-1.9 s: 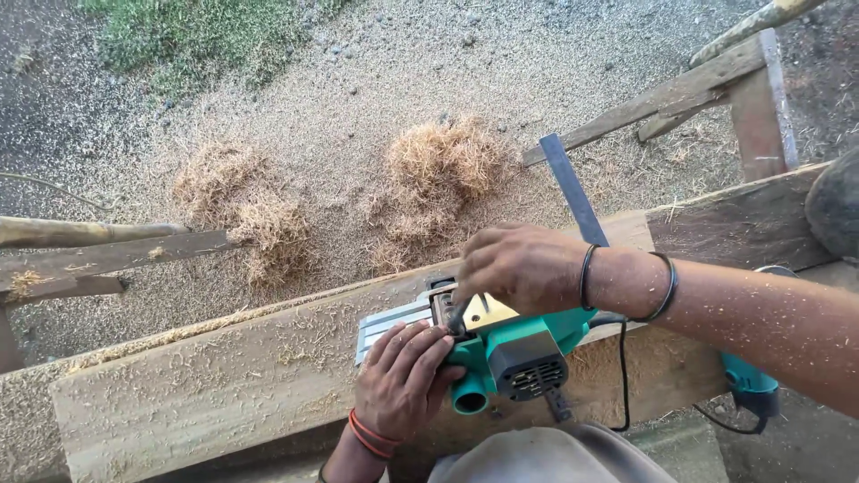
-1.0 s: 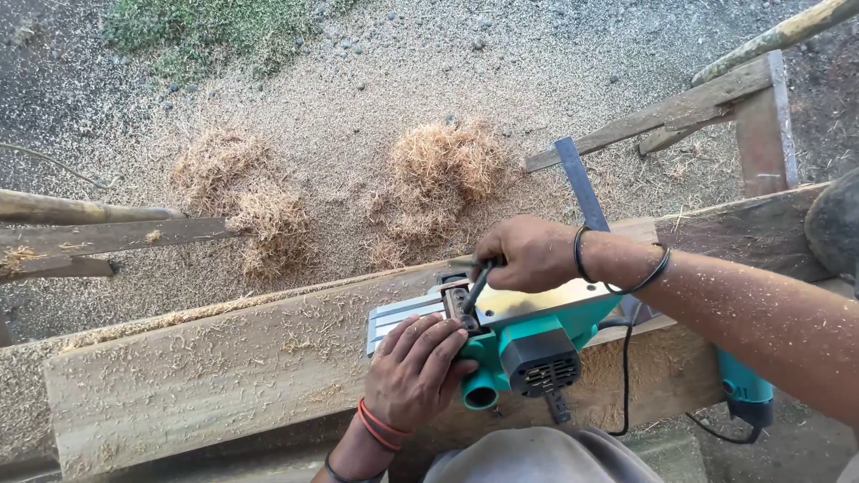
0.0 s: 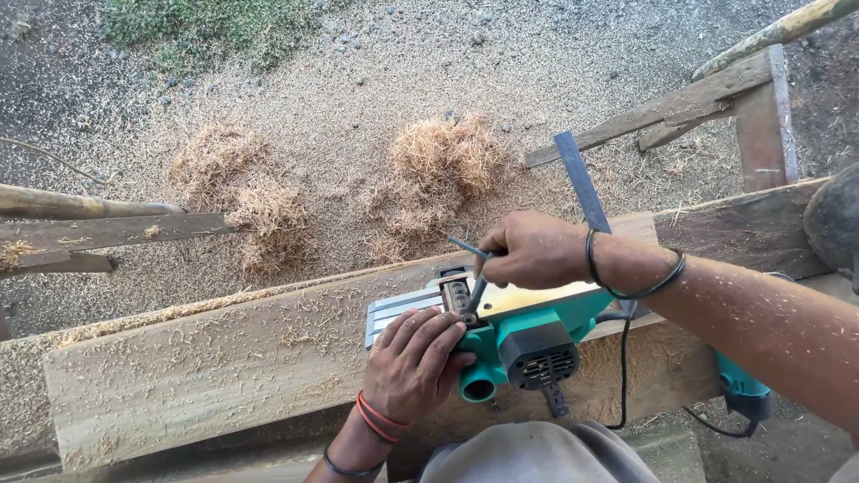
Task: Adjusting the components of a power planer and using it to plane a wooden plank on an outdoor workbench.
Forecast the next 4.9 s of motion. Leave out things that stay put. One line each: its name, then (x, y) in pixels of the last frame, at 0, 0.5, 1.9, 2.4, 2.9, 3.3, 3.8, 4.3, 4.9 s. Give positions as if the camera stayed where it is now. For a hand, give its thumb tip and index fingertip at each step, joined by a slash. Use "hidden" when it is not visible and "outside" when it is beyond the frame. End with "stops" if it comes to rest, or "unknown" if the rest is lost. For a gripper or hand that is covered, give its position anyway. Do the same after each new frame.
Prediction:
teal power planer: (497, 329) (496, 329) (509, 319) (507, 318) (509, 319) (509, 318) (509, 319) (507, 321) (516, 319)
metal T-handle socket wrench: (481, 279) (476, 286) (658, 271) stops
left hand: (470, 354)/(461, 323) (470, 354)/(460, 321) (456, 294)/(452, 294) (461, 309)/(465, 300) (469, 267)/(433, 282) (455, 269)/(443, 273) (451, 263)/(447, 267) (462, 266)/(444, 271) (463, 300)/(469, 296)
right hand: (484, 270)/(484, 278) (484, 284)/(486, 292) (664, 286)/(684, 255) (561, 372)/(573, 333) (522, 361)/(534, 338) stops

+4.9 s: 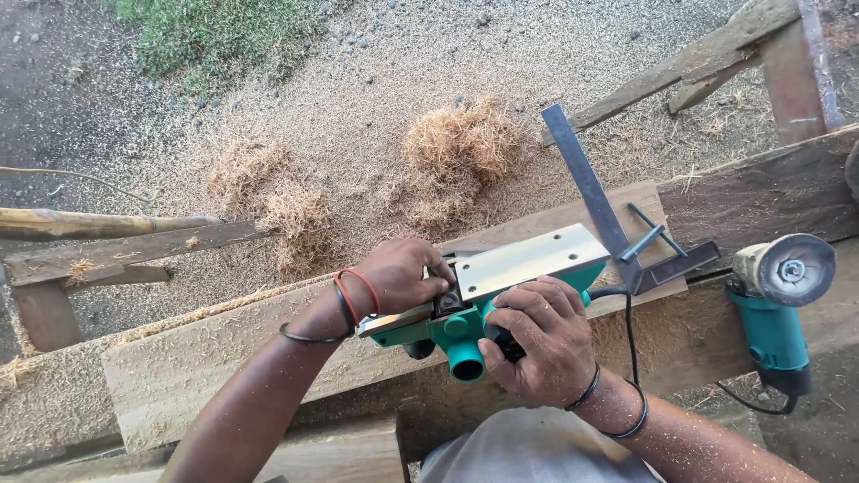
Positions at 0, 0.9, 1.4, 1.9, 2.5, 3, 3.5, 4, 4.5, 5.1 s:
right hand: (480, 338)/(492, 318) (479, 341)/(491, 323) (481, 345)/(490, 325) (480, 346)/(488, 330) (517, 321)/(522, 303) (516, 313)/(525, 298) (489, 334)/(498, 321) stops

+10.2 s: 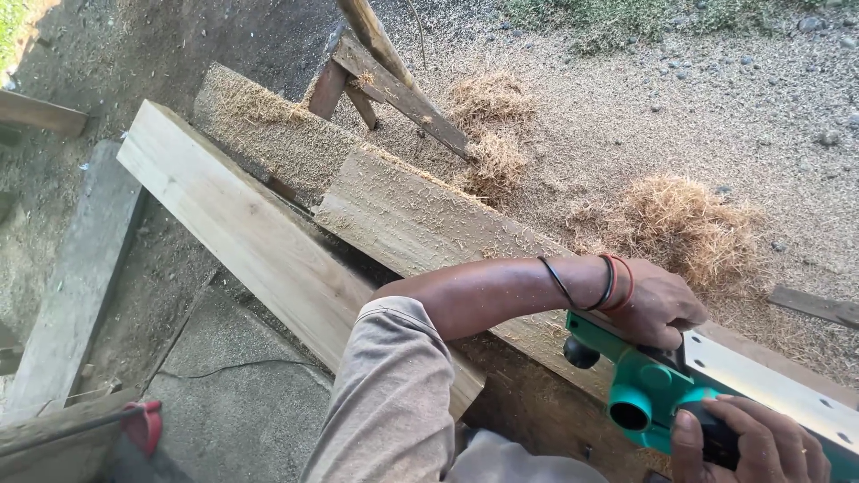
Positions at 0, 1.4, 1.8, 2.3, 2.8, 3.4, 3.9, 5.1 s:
left hand: (672, 342)/(667, 330) (687, 346)/(673, 325) (680, 342)/(690, 332) (679, 338)/(678, 323) (682, 339)/(678, 329) (686, 336)/(676, 320) (658, 327)/(673, 327) (688, 327)/(668, 312)
right hand: (686, 411)/(715, 416) (690, 405)/(717, 403) (693, 405)/(722, 405) (691, 404)/(719, 401) (684, 402)/(712, 401) (705, 407)/(733, 405) (707, 409)/(732, 408) (708, 414)/(729, 413)

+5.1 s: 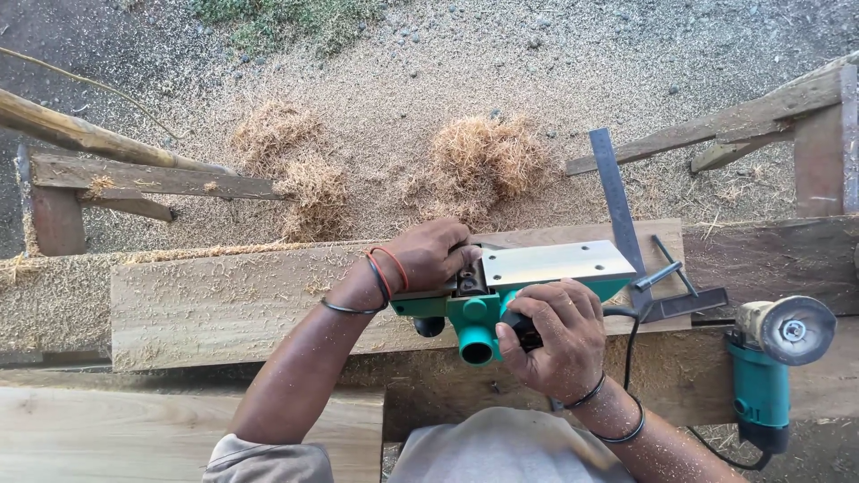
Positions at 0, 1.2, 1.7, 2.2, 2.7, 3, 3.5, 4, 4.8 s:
teal power planer: (509, 293) (507, 311) (507, 311) (507, 311) (507, 311) (507, 311) (500, 278) stops
small metal bolts: hidden (591, 399) (606, 393) (566, 372) (588, 391) (553, 384) (495, 374) stops
left hand: (478, 255)/(463, 251) (589, 392)/(580, 389) (565, 406)/(553, 351) (520, 404)/(512, 352) (510, 437)/(523, 427) (400, 297)/(390, 276) (417, 303)/(405, 247) (413, 299)/(403, 240) (462, 287)/(468, 216)
right hand: (501, 322)/(514, 310) (609, 417)/(618, 398) (601, 399)/(601, 391) (565, 378)/(573, 376) (569, 400)/(586, 382) (566, 373)/(583, 322) (481, 332)/(467, 271) (474, 326)/(470, 256) (479, 309)/(493, 250)

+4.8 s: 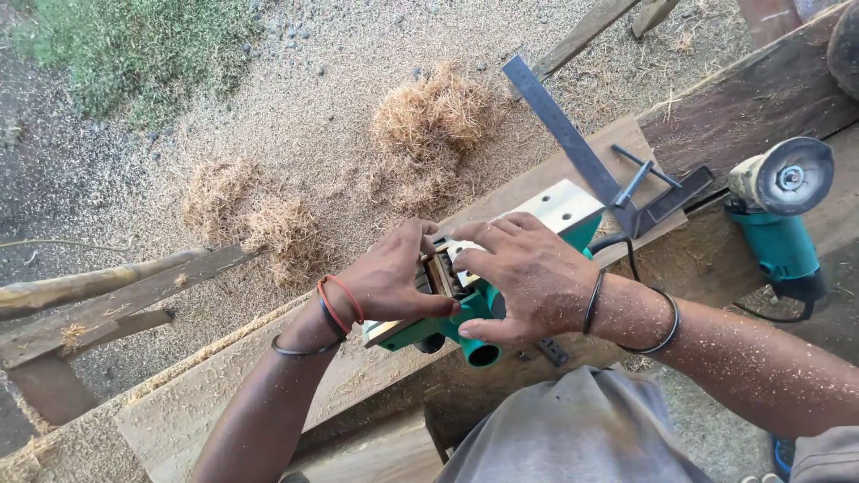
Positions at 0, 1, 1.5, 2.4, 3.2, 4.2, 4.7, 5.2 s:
left hand: (452, 309)/(428, 228) (450, 305)/(452, 231) (448, 310)/(447, 235) (445, 310)/(441, 239) (443, 309)/(444, 241) (438, 309)/(432, 252) stops
right hand: (473, 335)/(463, 266) (464, 333)/(466, 270) (463, 332)/(464, 271) (465, 333)/(469, 272) (473, 341)/(464, 290) (473, 341)/(460, 286) stops

